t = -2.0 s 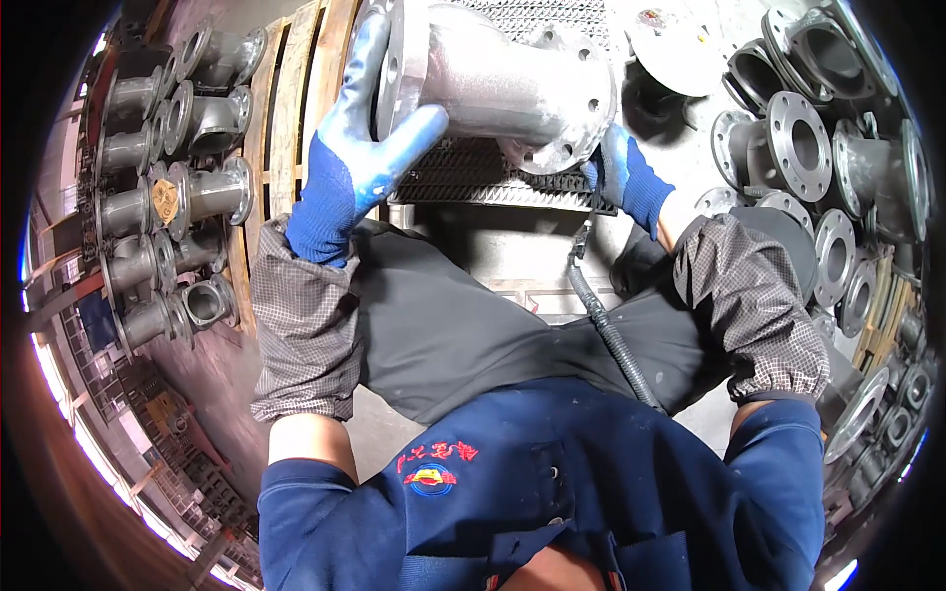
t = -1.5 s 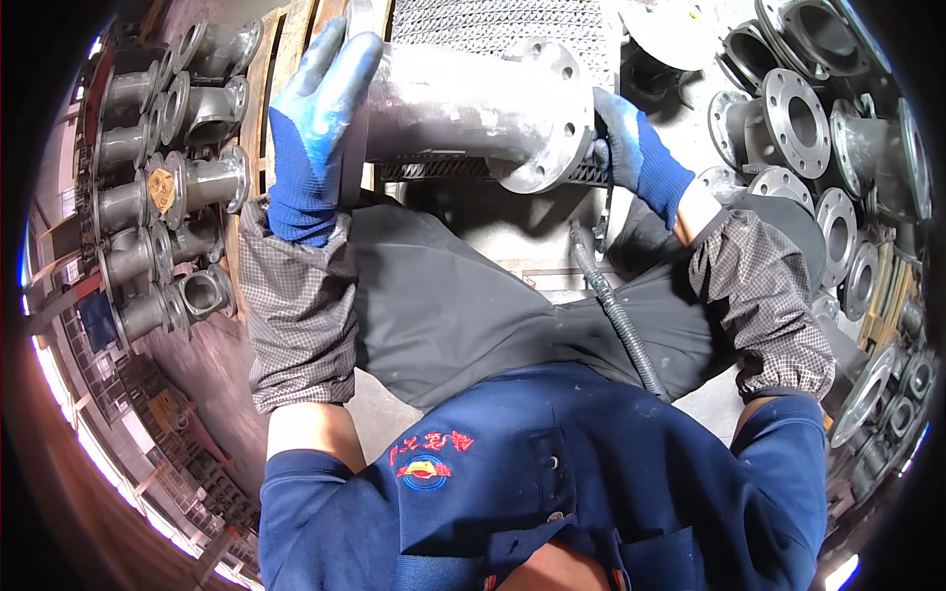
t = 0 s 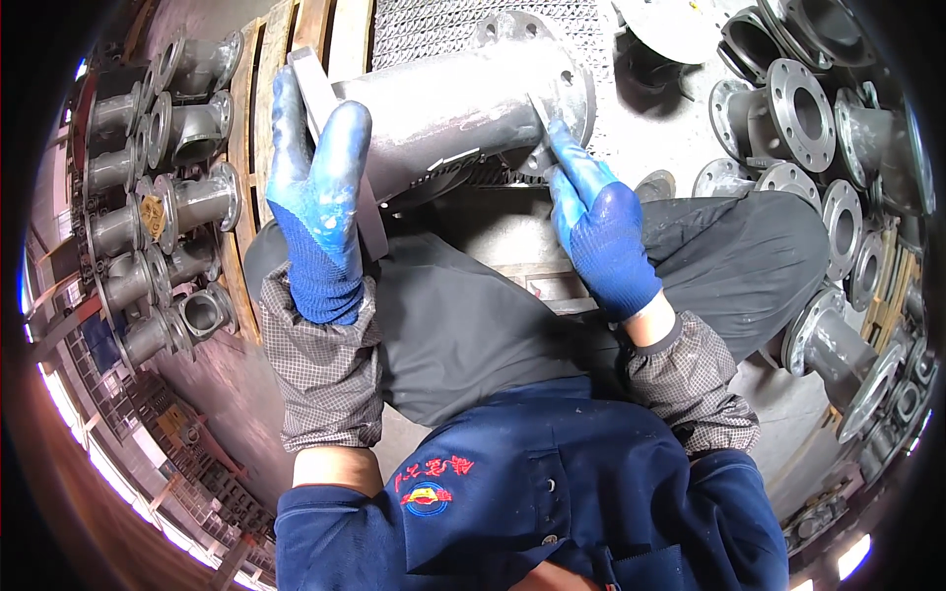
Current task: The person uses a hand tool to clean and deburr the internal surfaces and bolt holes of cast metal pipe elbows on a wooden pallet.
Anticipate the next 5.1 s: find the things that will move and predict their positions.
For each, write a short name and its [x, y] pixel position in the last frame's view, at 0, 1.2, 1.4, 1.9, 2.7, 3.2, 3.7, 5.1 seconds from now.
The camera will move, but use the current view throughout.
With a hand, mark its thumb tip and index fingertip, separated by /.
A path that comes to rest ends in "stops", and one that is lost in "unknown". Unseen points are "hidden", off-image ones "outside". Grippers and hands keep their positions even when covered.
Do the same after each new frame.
grey cast metal flanged valve body: [443, 118] [448, 116] [446, 116] [455, 117] [455, 121] [433, 112] [435, 70] [471, 17]
long metal hand file: [559, 148] [574, 177] [574, 176] [580, 137] [582, 135] [532, 34] [627, 133] [627, 5]
left hand: [363, 130]/[359, 95] [375, 119]/[361, 77] [377, 115]/[357, 72] [386, 106]/[368, 63] [392, 103]/[379, 59] [359, 102]/[363, 59] [336, 51]/[352, 1] [450, 27]/outside
right hand: [562, 175]/[560, 140] [562, 171]/[559, 129] [567, 176]/[556, 134] [581, 136]/[581, 103] [588, 121]/[584, 93] [543, 61]/[537, 7] [621, 64]/[613, 33] outside

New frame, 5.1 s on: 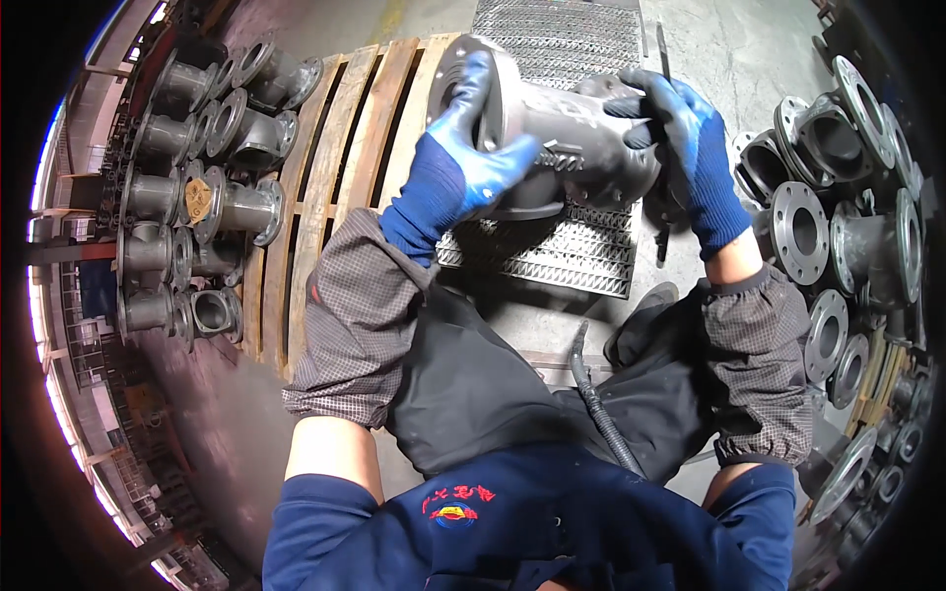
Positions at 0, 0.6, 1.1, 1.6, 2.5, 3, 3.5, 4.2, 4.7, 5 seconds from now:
grey cast metal flanged valve body: [550, 136] [567, 175] [525, 172] [497, 176] [498, 136] [497, 144] [502, 138] [491, 149] [536, 171] [532, 167]
long metal hand file: [665, 148] [671, 165] [637, 102] [607, 120] [594, 114] [584, 120] [581, 115] [600, 98] [657, 184] [655, 188]
left hand: [533, 141]/[480, 69] [466, 129]/[504, 122] [439, 125]/[447, 119] [446, 118]/[441, 113] [486, 39]/[491, 50] [484, 36]/[497, 43] [486, 27]/[503, 29] [467, 55]/[497, 71] [449, 80]/[445, 57] [433, 112]/[452, 99]
right hand: [652, 81]/[630, 74] [650, 104]/[639, 76] [617, 107]/[606, 99] [596, 109]/[578, 117] [596, 111]/[606, 113] [588, 123]/[591, 113] [588, 116]/[601, 117] [568, 84]/[573, 59] [642, 165]/[632, 153] [642, 170]/[635, 156]

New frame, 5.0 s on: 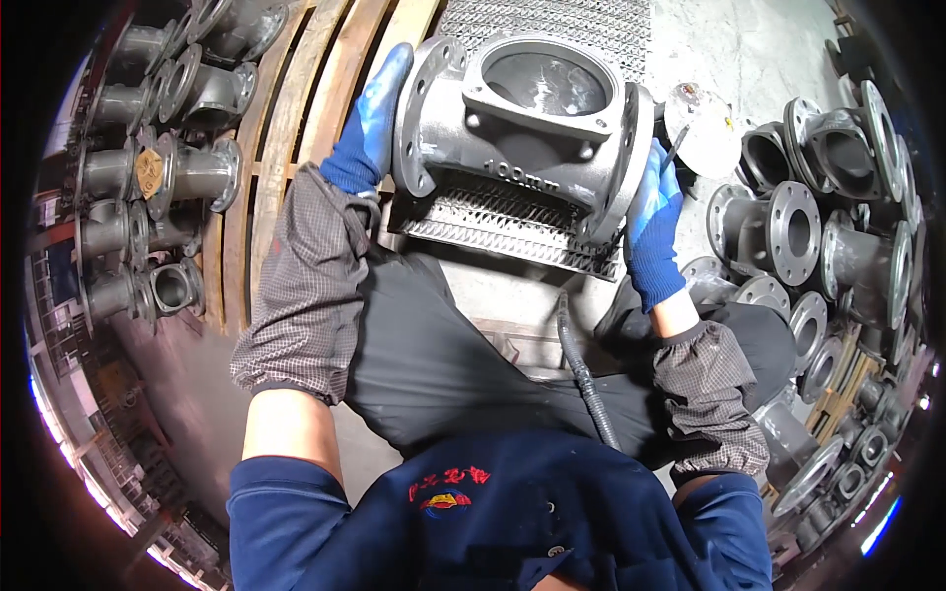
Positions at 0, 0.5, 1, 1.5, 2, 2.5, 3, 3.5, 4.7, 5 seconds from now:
grey cast metal flanged valve body: [525, 133] [515, 154] [523, 144] [518, 140] [490, 155] [491, 180] [453, 171] [443, 171] [492, 163] [519, 175]
long metal hand file: [661, 170] [646, 218] [669, 170] [660, 200] [592, 254] [568, 295] [573, 255] [562, 270] [590, 253] [617, 247]
left hand: [408, 63]/[432, 47] [385, 108]/[429, 92] [403, 70]/[440, 75] [402, 120]/[420, 99] [410, 132]/[380, 68] [409, 143]/[388, 70] [357, 130]/[356, 88] [339, 143]/[346, 126] [381, 122]/[400, 70] [444, 135]/[480, 66]
right hand: [650, 150]/[641, 131] [638, 197]/[640, 170] [660, 144]/[643, 133] [649, 178]/[631, 163] [571, 253]/[574, 236] [565, 255]/[554, 240] [576, 206]/[550, 194] [566, 200]/[552, 186] [584, 216]/[584, 196] [643, 176]/[626, 177]

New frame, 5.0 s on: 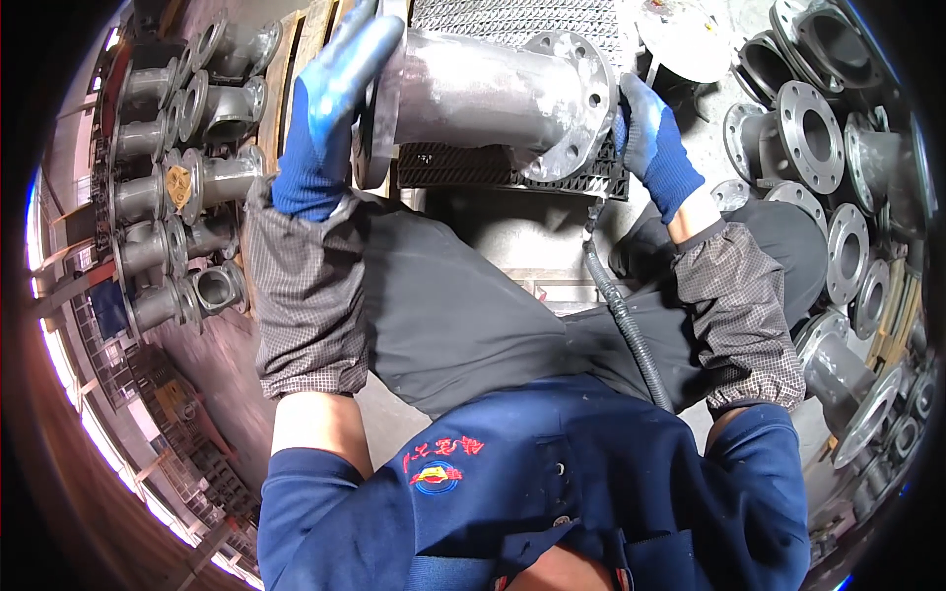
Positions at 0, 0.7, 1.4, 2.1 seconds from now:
grey cast metal flanged valve body: [485, 96] [503, 63] [465, 81] [453, 72]
long metal hand file: [618, 163] [607, 149] [603, 171] [610, 130]
left hand: [391, 65]/[402, 6] [442, 47]/outside [400, 75]/[342, 34] [339, 73]/[345, 43]
right hand: [625, 86]/[611, 93] [617, 87]/[597, 87] [586, 108]/[578, 103] [628, 50]/[594, 52]

